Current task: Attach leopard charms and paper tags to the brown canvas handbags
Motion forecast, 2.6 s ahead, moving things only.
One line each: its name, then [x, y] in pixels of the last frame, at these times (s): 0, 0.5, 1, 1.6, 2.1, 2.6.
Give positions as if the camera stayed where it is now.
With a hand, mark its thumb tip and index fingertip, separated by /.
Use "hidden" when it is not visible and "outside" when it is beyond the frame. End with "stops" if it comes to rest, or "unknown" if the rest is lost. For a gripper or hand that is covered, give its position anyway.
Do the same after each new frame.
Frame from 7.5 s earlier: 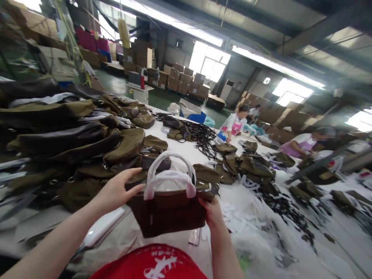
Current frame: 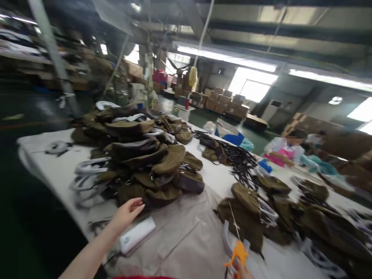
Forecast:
brown canvas handbag: [169, 160] [170, 162] [182, 170] [203, 270] outside outside
left hand: [145, 206]/[141, 202] [159, 172]/[156, 177] [163, 183]/[164, 184] [189, 258]/[190, 244] [200, 219]/[198, 220] [214, 229]/[210, 244]

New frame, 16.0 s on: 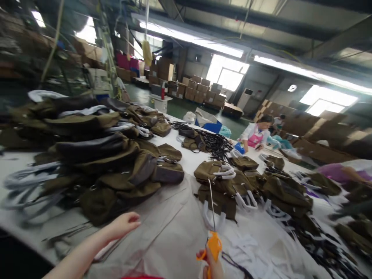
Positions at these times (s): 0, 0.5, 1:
brown canvas handbag: [135, 170] [129, 172] [133, 181]
left hand: [141, 224]/[141, 221] [110, 179]/[108, 186] [128, 188]/[125, 201]

